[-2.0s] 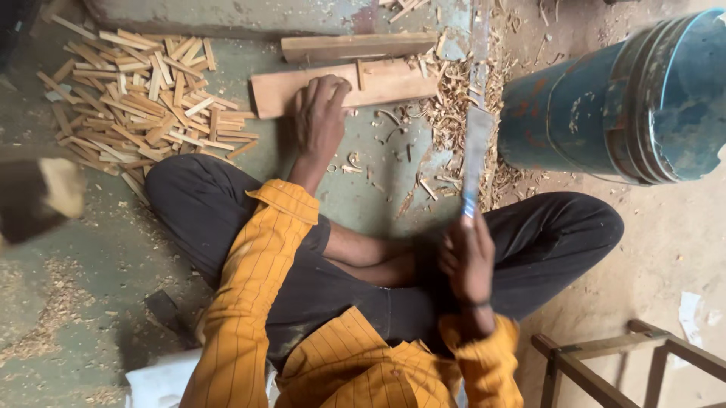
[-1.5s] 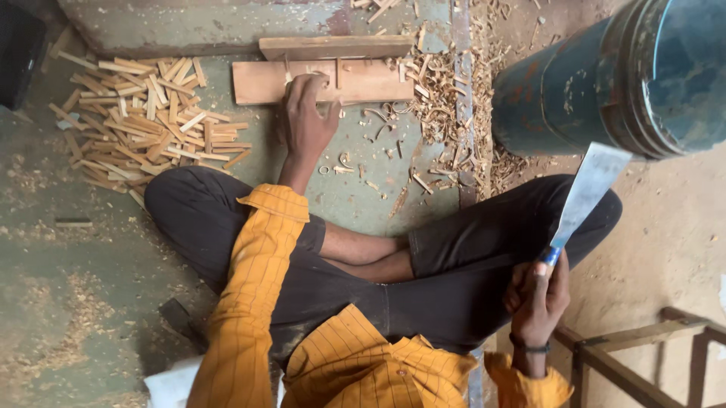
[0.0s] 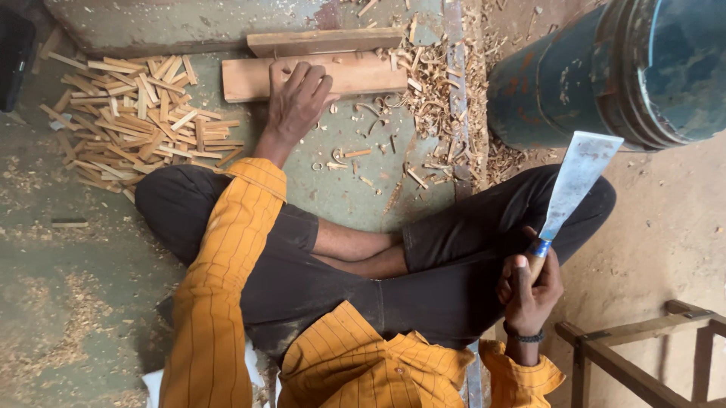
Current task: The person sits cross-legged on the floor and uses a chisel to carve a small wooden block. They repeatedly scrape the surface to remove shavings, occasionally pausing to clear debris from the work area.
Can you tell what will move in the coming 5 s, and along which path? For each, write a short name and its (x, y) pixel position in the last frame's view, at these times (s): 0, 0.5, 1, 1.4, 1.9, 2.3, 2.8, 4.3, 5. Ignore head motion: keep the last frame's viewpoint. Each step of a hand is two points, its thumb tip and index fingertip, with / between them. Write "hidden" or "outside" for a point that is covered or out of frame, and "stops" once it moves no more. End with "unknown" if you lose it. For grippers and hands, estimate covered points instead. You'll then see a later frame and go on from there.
wide-blade chisel with wooden handle: (558, 213) (563, 219) (559, 215) (551, 213) (545, 211) (541, 210) (543, 210) (558, 208) (556, 214)
flat pinkish wooden block: (314, 76) (311, 77) (307, 72) (304, 71) (301, 70) (296, 68) (294, 70) (300, 65) (215, 100)
left hand: (335, 99)/(326, 82) (338, 107)/(345, 100) (323, 99)/(333, 85) (326, 99)/(329, 94) (323, 99)/(325, 92) (316, 101)/(318, 97) (316, 100)/(317, 96) (299, 77)/(310, 58) (219, 108)/(229, 83)

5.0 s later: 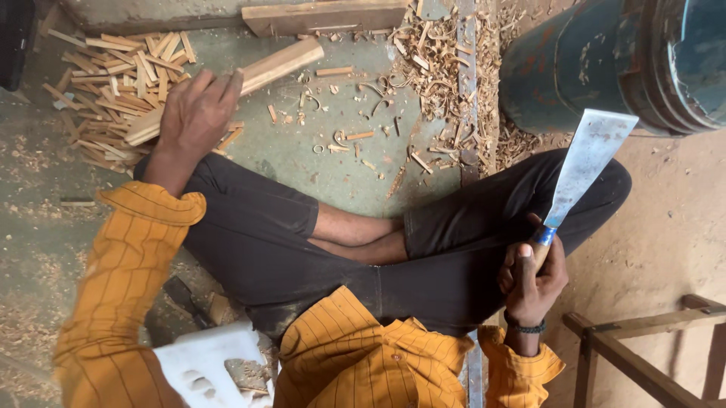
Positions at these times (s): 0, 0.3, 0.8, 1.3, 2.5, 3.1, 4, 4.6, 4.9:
wide-blade chisel with wooden handle: (564, 202) (561, 200) (561, 201) (562, 202) (563, 204) (563, 204) (566, 204) (472, 242) (356, 331)
flat pinkish wooden block: (225, 91) (221, 91) (251, 72) (335, 69) (277, 67) (323, 69) (319, 56) (318, 48) (323, 47)
left hand: (228, 98)/(237, 73) (222, 100)/(237, 75) (251, 89)/(266, 64) (338, 83)/(350, 67) (291, 84)/(304, 65) (327, 89)/(340, 66) (334, 77)/(331, 48) (316, 58)/(319, 41) (326, 53)/(321, 41)
right hand: (526, 244)/(534, 217) (525, 243)/(534, 217) (525, 245)/(532, 219) (527, 246)/(534, 220) (526, 248)/(534, 223) (527, 248)/(534, 223) (530, 248)/(539, 224) (474, 278)/(476, 254) (399, 345)/(382, 321)

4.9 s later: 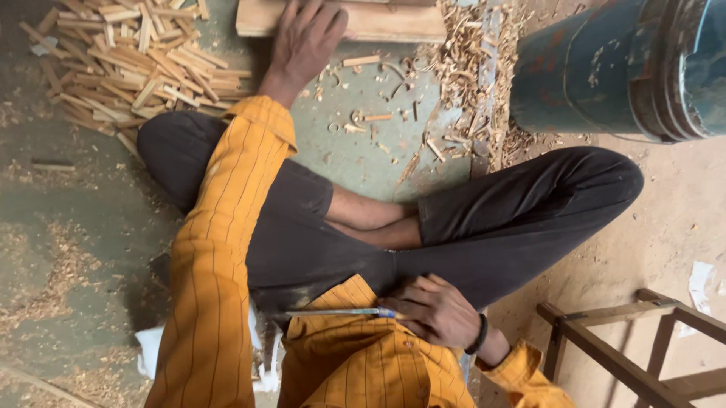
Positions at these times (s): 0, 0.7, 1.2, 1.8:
left hand: (342, 27)/(339, 13) (359, 50)/outside (341, 26)/(348, 2) (338, 21)/outside
right hand: (403, 326)/(388, 302) (418, 180)/(415, 156) (363, 113)/(357, 67) (358, 32)/(378, 32)

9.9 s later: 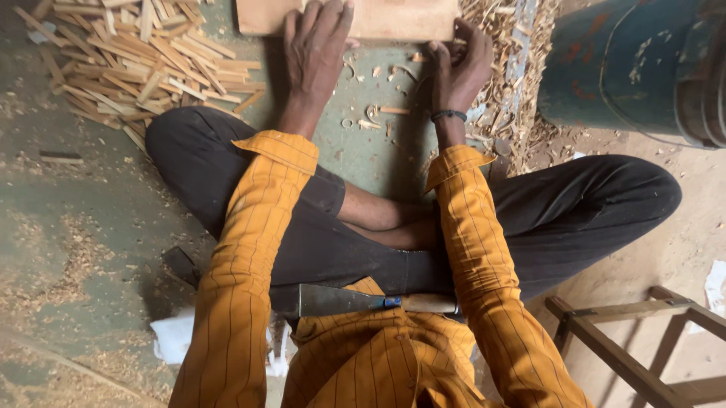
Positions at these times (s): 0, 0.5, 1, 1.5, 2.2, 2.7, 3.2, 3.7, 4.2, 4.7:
wide-blade chisel with wooden handle: (374, 301) (374, 301) (375, 298) (393, 302) (661, 360) (653, 320) (646, 283) (639, 248) (468, 129) (406, 94)
small thin orange-brown wooden strip: (394, 110) (394, 110) (394, 110) (394, 110) (395, 102) (390, 78) (366, 47) outside (376, 3) (374, 9)
right hand: (431, 20)/outside (453, 98)/(455, 89) (412, 315)/(404, 289) (427, 324)/(432, 305) (593, 351)/(609, 346) (638, 374)/(631, 373) (634, 314)/(629, 300) (607, 247)/(610, 236) (449, 183)/(472, 154) (401, 144)/(424, 103)

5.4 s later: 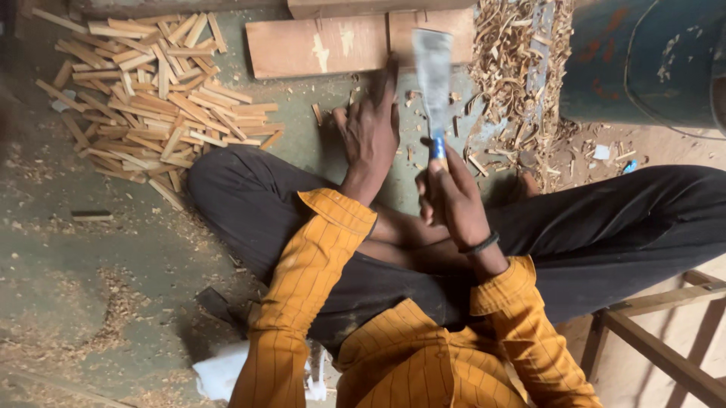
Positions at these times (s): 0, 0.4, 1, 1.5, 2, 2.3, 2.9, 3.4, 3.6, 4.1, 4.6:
wide-blade chisel with wooden handle: (436, 113) (423, 108) (419, 99) (408, 82) (442, 140) (443, 137) (441, 131) (423, 100) (419, 98) (409, 73) (542, 107)
left hand: (392, 108)/(389, 75) (389, 113)/(390, 65) (388, 111)/(389, 66) (383, 110)/(387, 74) (391, 62)/(388, 45) (383, 36)/(380, 28) (383, 55)/(381, 41) (387, 73)/(393, 50) (388, 72)/(392, 50) (381, 76)/(391, 55) (392, 32)/(378, 23)
right hand: (435, 165)/(426, 143) (425, 156)/(436, 117) (416, 148)/(425, 104) (402, 134)/(416, 95) (444, 187)/(443, 162) (444, 181)/(446, 151) (436, 173)/(453, 133) (416, 144)/(435, 104) (413, 145)/(430, 105) (399, 128)/(419, 88) (529, 162)/(542, 120)

